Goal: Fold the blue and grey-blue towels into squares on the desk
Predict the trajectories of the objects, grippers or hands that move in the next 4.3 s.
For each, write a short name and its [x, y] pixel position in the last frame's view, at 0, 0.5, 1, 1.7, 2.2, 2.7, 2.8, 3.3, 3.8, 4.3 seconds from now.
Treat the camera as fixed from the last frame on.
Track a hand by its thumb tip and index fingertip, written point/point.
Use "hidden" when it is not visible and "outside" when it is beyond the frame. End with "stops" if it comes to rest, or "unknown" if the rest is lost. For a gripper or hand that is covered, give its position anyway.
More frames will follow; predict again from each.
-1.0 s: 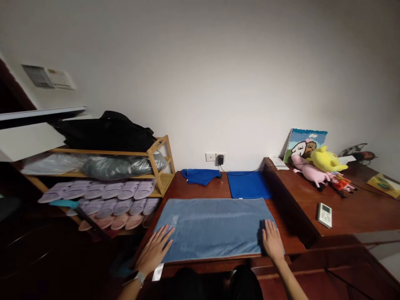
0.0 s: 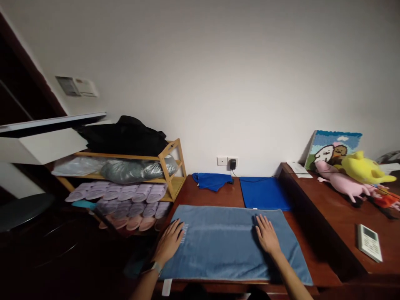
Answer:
grey-blue towel: [230, 242] [230, 242] [230, 242] [230, 242] [228, 238] [220, 242] [215, 242] [194, 244] [191, 247] [191, 244]
left hand: [183, 231]/[185, 222] [189, 219]/[190, 211] [188, 219]/[189, 210] [217, 220]/[217, 214] [303, 276]/[311, 279] [272, 258]/[269, 250] [254, 255]/[251, 249] [158, 261]/[160, 263] [148, 275]/[151, 277] [151, 275]/[151, 278]
right hand: [257, 227]/[256, 217] [274, 227]/[276, 218] [273, 220]/[274, 211] [283, 215]/[280, 209] [285, 214]/[280, 209] [270, 200]/[267, 198] [258, 195]/[255, 191] [186, 199]/[181, 199] [178, 211]/[173, 208] [175, 208]/[178, 206]

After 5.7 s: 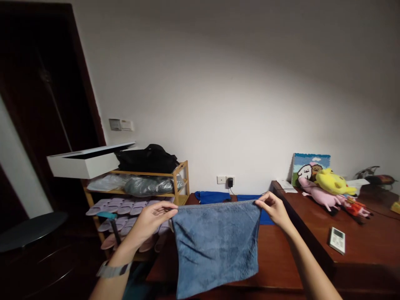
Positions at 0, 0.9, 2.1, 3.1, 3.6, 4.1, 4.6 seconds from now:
grey-blue towel: [217, 247] [241, 247] [214, 244] [214, 245] stops
left hand: [178, 210]/[177, 208] [206, 225]/[208, 233] [182, 266]/[181, 268] [177, 269]/[179, 267] [177, 275]/[180, 272] [232, 260]/[236, 250] [194, 265]/[192, 252]
right hand: [257, 201]/[260, 203] [278, 204]/[277, 206] [238, 266]/[238, 253] [241, 281]/[237, 268] [249, 284]/[240, 266] [235, 264]/[239, 252] [237, 267]/[240, 254]

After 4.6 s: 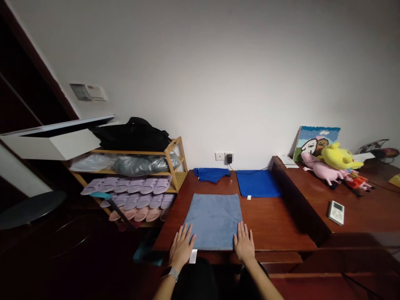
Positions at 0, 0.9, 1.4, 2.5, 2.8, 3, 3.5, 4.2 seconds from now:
left hand: [195, 236]/[192, 224] [225, 219]/[226, 209] [200, 215]/[198, 206] [213, 202]/[212, 196] [200, 201]/[198, 195] [200, 201]/[198, 195] [228, 202]/[228, 195] [201, 203]/[198, 196]
right hand: [235, 235]/[238, 224] [233, 220]/[235, 211] [234, 217]/[234, 208] [232, 204]/[235, 197] [232, 204]/[235, 197] [232, 204]/[235, 197] [232, 202]/[234, 196] [232, 201]/[233, 194]

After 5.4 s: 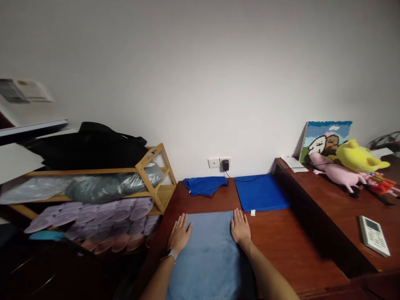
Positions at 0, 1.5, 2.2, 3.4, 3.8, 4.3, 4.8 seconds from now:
left hand: [191, 224]/[187, 214] [194, 242]/[189, 230] [233, 251]/[233, 236] [206, 259]/[204, 242] [212, 265]/[209, 247] [180, 278]/[174, 259] [163, 293]/[163, 271]
right hand: [233, 220]/[235, 210] [235, 241]/[238, 227] [236, 249]/[238, 233] [237, 265]/[240, 246] [237, 265]/[240, 246] [238, 275]/[241, 254] [238, 284]/[240, 261]

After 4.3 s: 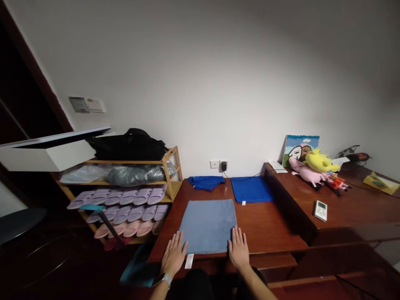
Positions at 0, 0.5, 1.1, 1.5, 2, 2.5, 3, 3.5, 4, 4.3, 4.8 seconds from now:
grey-blue towel: [208, 226] [208, 226] [208, 231] [208, 233] [210, 249] [208, 234] [208, 227] stops
left hand: [187, 243]/[182, 232] [175, 251]/[174, 239] [174, 262]/[180, 254] [170, 243]/[172, 240] [174, 206]/[176, 205] [188, 206]/[189, 206] [190, 203]/[191, 201] [227, 209]/[227, 202] [197, 209]/[195, 203] [194, 207]/[191, 201] [227, 217]/[226, 208]
right hand: [229, 241]/[233, 229] [229, 246]/[232, 233] [242, 262]/[233, 248] [245, 237]/[240, 234] [244, 203]/[242, 202] [234, 204]/[233, 205] [232, 203]/[230, 200] [228, 210]/[230, 203] [227, 208]/[229, 202] [227, 206]/[230, 200] [228, 216]/[229, 208]

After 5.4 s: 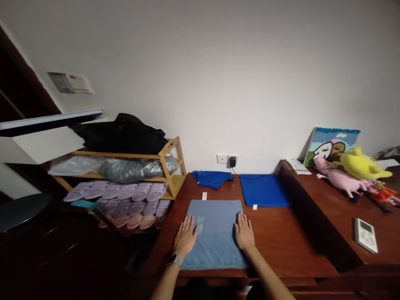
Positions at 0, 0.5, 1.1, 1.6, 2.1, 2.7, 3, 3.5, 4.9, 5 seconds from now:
grey-blue towel: [213, 232] [213, 232] [213, 232] [213, 232] [213, 232] [213, 232] [213, 237] [213, 240] stops
left hand: [197, 227]/[194, 216] [239, 240]/[238, 225] [190, 247]/[186, 233] [192, 245]/[191, 234] [225, 256]/[223, 240] [175, 266]/[177, 257] [171, 265]/[173, 264] [174, 267]/[174, 273] [172, 261]/[175, 256] [181, 254]/[183, 246]
right hand: [236, 225]/[239, 215] [236, 238]/[238, 225] [237, 235]/[240, 223] [237, 250]/[240, 235] [237, 251]/[240, 236] [242, 260]/[239, 247] [249, 270]/[244, 268] [250, 270]/[249, 271] [248, 268]/[244, 263] [243, 260]/[240, 249]

